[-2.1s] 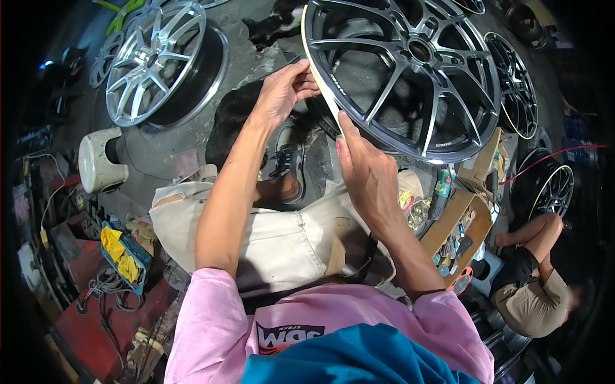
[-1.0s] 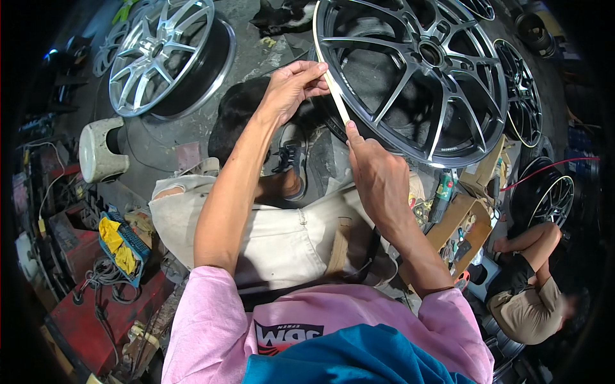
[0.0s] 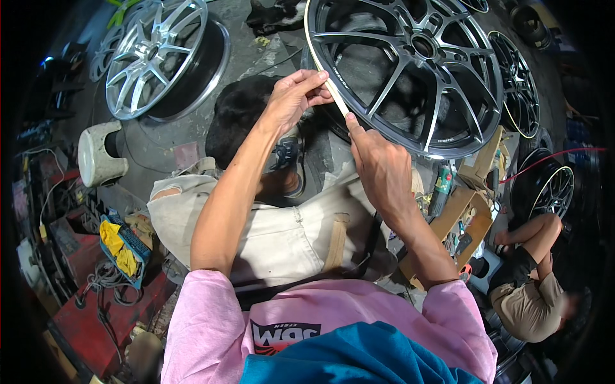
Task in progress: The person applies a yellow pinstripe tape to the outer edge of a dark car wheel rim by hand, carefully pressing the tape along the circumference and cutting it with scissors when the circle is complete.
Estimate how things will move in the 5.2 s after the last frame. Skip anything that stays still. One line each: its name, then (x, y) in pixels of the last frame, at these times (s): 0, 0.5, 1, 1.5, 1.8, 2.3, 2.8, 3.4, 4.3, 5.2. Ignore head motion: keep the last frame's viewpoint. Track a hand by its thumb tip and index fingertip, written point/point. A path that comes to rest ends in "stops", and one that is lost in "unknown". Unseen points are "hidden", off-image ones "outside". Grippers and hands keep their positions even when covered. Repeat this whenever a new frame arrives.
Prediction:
left hand: (322, 74)/(327, 79) (326, 82)/(331, 86) (334, 93)/(338, 95) (338, 98)/(341, 101) (341, 102)/(343, 106) (350, 112)/(352, 115) (356, 117)/(358, 120) (361, 120)/(361, 122) (369, 126)/(364, 125) (322, 63)/(329, 81)
right hand: (360, 145)/(354, 117) (361, 145)/(353, 118) (366, 146)/(359, 119) (373, 153)/(366, 125) (376, 154)/(369, 127) (388, 161)/(377, 132) (391, 161)/(380, 134) (403, 166)/(390, 137) (410, 166)/(399, 143) (453, 91)/(452, 105)

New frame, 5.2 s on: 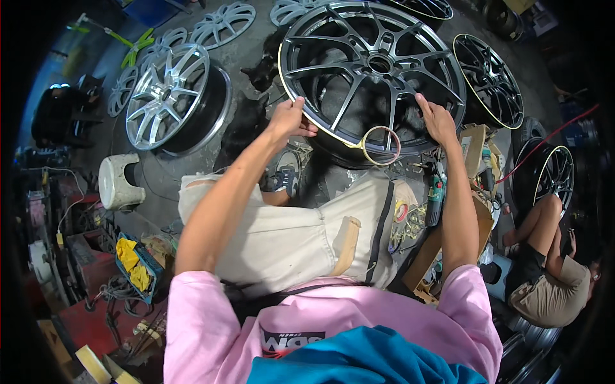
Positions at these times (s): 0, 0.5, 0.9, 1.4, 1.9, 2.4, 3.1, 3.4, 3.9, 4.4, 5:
dark multi-spoke wheel rim: (373, 75) (382, 78) stops
roll of yellow pinstripe tape: (381, 146) (381, 146) (381, 146) (334, 127) hidden hidden hidden hidden hidden hidden hidden
left hand: (301, 96)/(309, 111) (295, 51)/(300, 62) (303, 79)/(303, 89) (306, 94)/(307, 100) (308, 98)/(309, 103) (307, 98)/(309, 103) (312, 107)/(314, 111) (314, 111)/(316, 114) (320, 119)/(322, 122) (322, 121)/(323, 123) (329, 128)/(330, 130)
right hand: (417, 99)/(423, 113) (391, 126)/(401, 128) (395, 119)/(403, 108) (336, 114)/(333, 101) (313, 137)/(316, 124) (328, 148)/(326, 130) (333, 154)/(329, 132) (337, 158)/(334, 134) (344, 162)/(340, 139) (351, 168)/(346, 143) (366, 173)/(356, 147)

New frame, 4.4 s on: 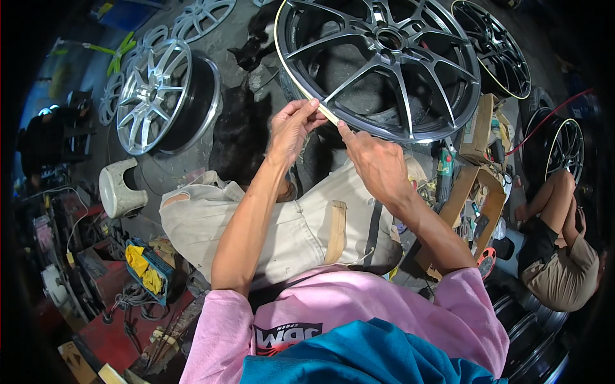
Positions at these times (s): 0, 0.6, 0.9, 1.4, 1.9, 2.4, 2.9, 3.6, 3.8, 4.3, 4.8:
left hand: (313, 101)/(315, 103) (322, 108)/(324, 109) (327, 112)/(329, 114) (324, 112)/(331, 117) (324, 111)/(329, 115) (329, 116)/(333, 117) (340, 123)/(343, 123) unknown
right hand: (350, 149)/(342, 123) (368, 153)/(354, 126) (377, 156)/(359, 128) (377, 160)/(361, 131) (376, 162)/(361, 134) (387, 161)/(369, 133) (393, 162)/(374, 135) (405, 163)/(382, 136) (408, 162)/(383, 135) (391, 139)/(393, 118) (392, 118)/(404, 98)

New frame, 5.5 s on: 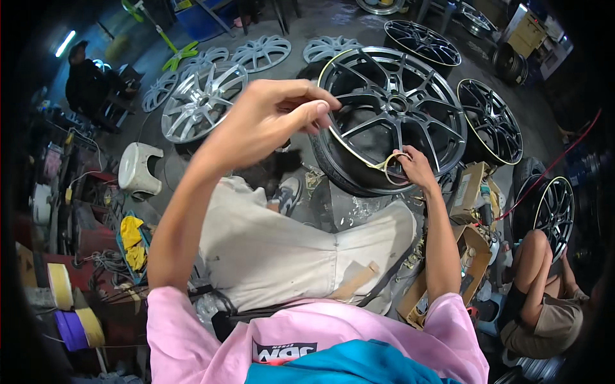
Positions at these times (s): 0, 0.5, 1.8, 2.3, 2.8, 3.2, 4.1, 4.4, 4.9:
left hand: (325, 111)/(330, 114) (332, 121)/(332, 127) (323, 122)/(322, 128) (319, 123)/(322, 129) (320, 123)/(321, 129) (322, 128)/(321, 131) (325, 136)/(326, 139) (328, 138)/(329, 143) (329, 140)/(329, 145)
right hand: (396, 154)/(399, 154) (394, 152)/(399, 161) (325, 149)/(329, 141) (326, 159)/(327, 144) (342, 168)/(337, 148) (342, 169)/(340, 152) (345, 174)/(343, 156) (350, 176)/(346, 156) (356, 179)/(349, 158)

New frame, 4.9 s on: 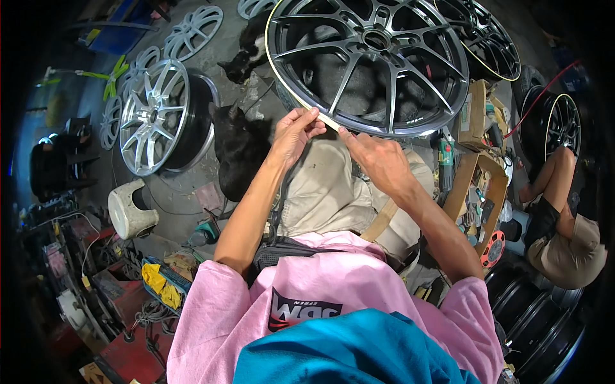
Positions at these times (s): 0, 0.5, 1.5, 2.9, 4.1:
roll of yellow pinstripe tape: hidden hidden hidden (396, 122) (316, 107)
left hand: (313, 110)/(313, 115) (319, 114)/(317, 118) (338, 125)/(334, 120) (289, 90)/(287, 92) (273, 61)/(280, 69)
right hand: (359, 151)/(345, 129) (361, 152)/(348, 130) (384, 156)/(362, 133) (396, 107)/(401, 98) (323, 107)/(330, 99)

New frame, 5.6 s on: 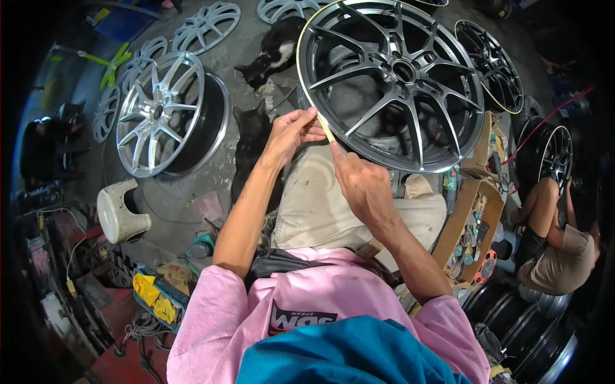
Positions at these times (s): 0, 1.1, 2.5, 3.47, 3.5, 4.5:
left hand: (312, 109)/(320, 117) (316, 112)/(318, 119) (330, 130)/(331, 133) (340, 140)/(338, 144) (341, 140)/(339, 145) (357, 153)/(354, 152)
right hand: (340, 168)/(337, 145) (355, 172)/(347, 146) (372, 180)/(360, 156) (382, 183)/(372, 161) (383, 183)/(372, 161) (401, 191)/(386, 166)

